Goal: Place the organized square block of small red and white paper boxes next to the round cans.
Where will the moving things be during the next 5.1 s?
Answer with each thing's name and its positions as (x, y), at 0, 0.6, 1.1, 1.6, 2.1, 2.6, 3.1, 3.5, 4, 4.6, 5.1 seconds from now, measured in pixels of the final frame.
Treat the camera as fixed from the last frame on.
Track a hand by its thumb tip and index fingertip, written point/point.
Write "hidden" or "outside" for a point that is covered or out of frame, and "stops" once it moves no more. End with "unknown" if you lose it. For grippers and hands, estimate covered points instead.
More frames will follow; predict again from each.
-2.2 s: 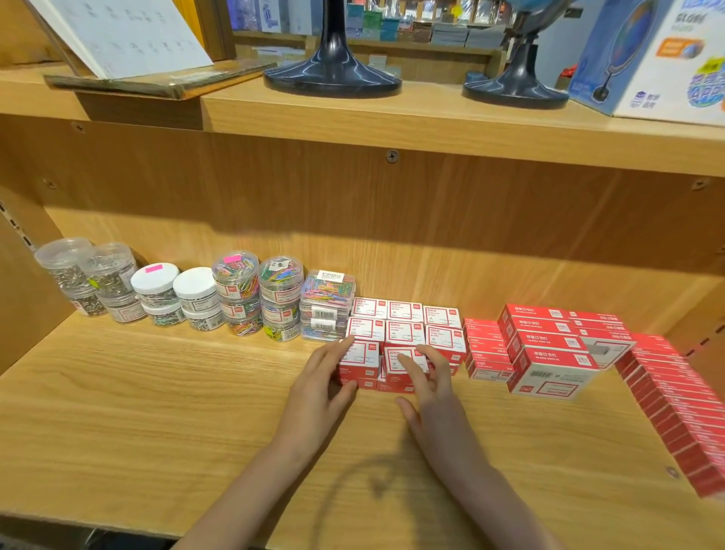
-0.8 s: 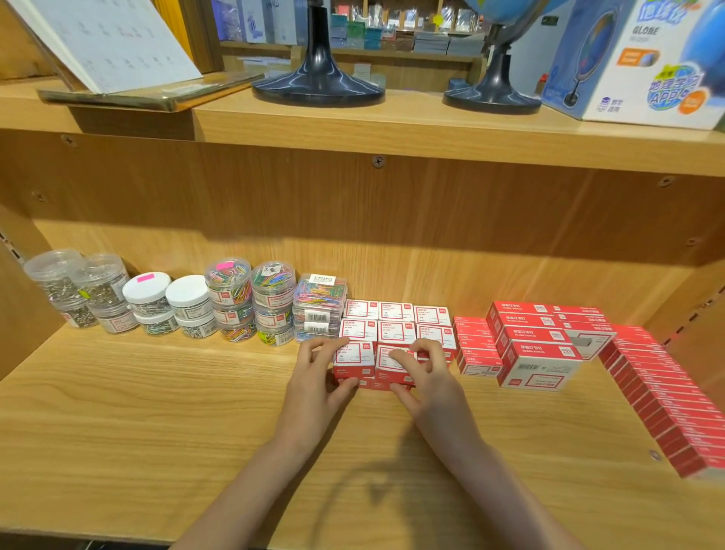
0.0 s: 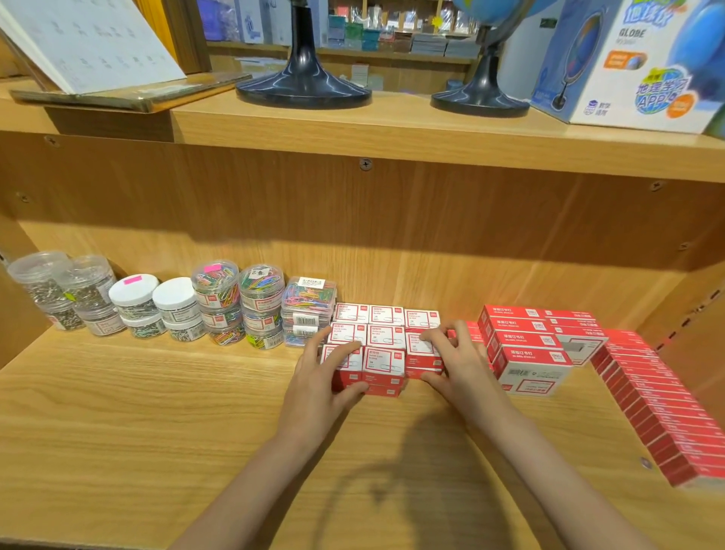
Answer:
small red and white paper box: (423, 348) (427, 366) (426, 370) (426, 375) (439, 391) (370, 300) (388, 305) stops
small red and white paper box: (421, 372) (424, 389) (417, 394) (421, 397) (423, 416) (357, 320) (347, 301) stops
small red and white paper box: (423, 319) (423, 319) (423, 319) (423, 319) (423, 319) (422, 321) (421, 323) (421, 324) (425, 342) (381, 312) (404, 317)
small red and white paper box: hidden (419, 344) (419, 344) (419, 344) (419, 344) (420, 344) (420, 345) (421, 345) (395, 336) (354, 322) (344, 325)
left hand: (363, 384)/(359, 341) (365, 385)/(359, 344) (374, 388)/(367, 336) (389, 391)/(384, 342) (363, 377)/(356, 334) (354, 373)/(345, 345) (360, 375)/(356, 331) (367, 384)/(369, 340) (363, 378)/(369, 346) (348, 372)/(333, 330) (345, 372)/(337, 324)
right hand: (422, 372)/(420, 337) (429, 387)/(425, 357) (436, 390)/(417, 361) (413, 398)/(416, 363) (436, 414)/(421, 378) (362, 323)/(367, 294) (392, 327)/(397, 293) (425, 353)/(419, 314) (426, 361)/(423, 331) (364, 339)/(376, 299) (397, 333)/(400, 307)

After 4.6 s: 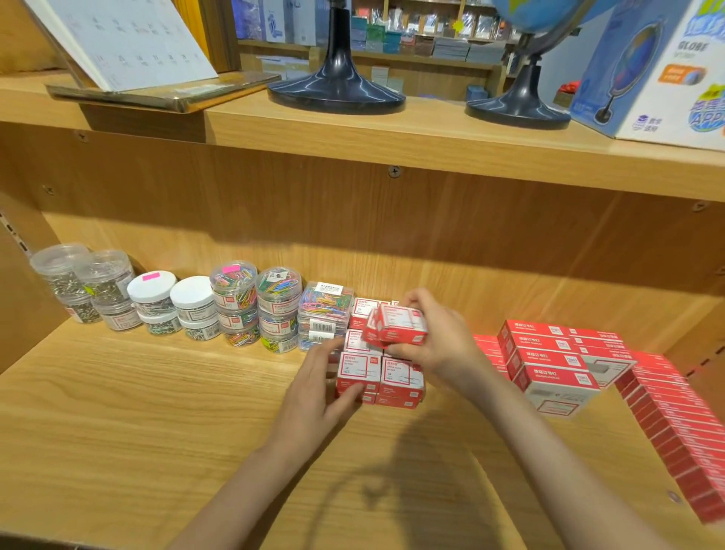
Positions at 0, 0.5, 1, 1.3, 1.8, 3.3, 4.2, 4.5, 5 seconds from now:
small red and white paper box: (360, 371) (360, 371) (360, 371) (360, 371) (362, 383) (382, 295) (371, 296) stops
small red and white paper box: (402, 378) (402, 378) (402, 378) (402, 378) (405, 385) (426, 298) (395, 328) (368, 324) (367, 322)
small red and white paper box: (402, 323) (423, 329) (404, 338) (404, 340) (401, 351) stops
small red and white paper box: (375, 332) (360, 345) stops
small red and white paper box: (399, 401) (399, 401) (399, 401) (399, 401) (400, 408) hidden (411, 300) stops
left hand: (366, 383)/(353, 339) (363, 383)/(357, 332) (360, 383)/(355, 332) (362, 383)/(354, 330) (358, 403)/(351, 367) (378, 309)/(390, 278) (325, 331)/(336, 308) (323, 350)/(332, 319) (329, 380)/(342, 342)
right hand: (384, 349)/(398, 310) (417, 345)/(421, 318) (408, 358)/(412, 327) (409, 347)/(416, 320) (399, 418)/(405, 378) (418, 315)/(434, 294) (390, 352)/(404, 323) (368, 353)/(379, 319) (360, 426)/(366, 395)

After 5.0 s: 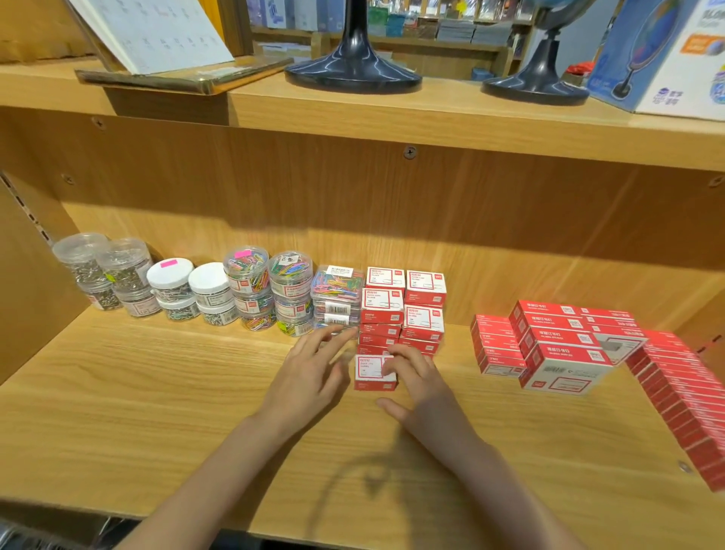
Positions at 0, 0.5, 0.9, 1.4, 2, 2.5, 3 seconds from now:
small red and white paper box: (375, 372) (432, 309) (423, 307) stops
left hand: (346, 359)/(357, 323) (368, 321)/(366, 290) (370, 326)/(366, 295) (371, 342)/(362, 309) (361, 337)/(359, 325) (362, 325)/(364, 308) (360, 332)/(360, 315)
right hand: (376, 403)/(381, 373) (434, 324)/(438, 307) (427, 315)/(444, 281) (427, 314)/(447, 279) (426, 333)/(429, 314) (429, 309)/(439, 282) (435, 305)/(445, 278)

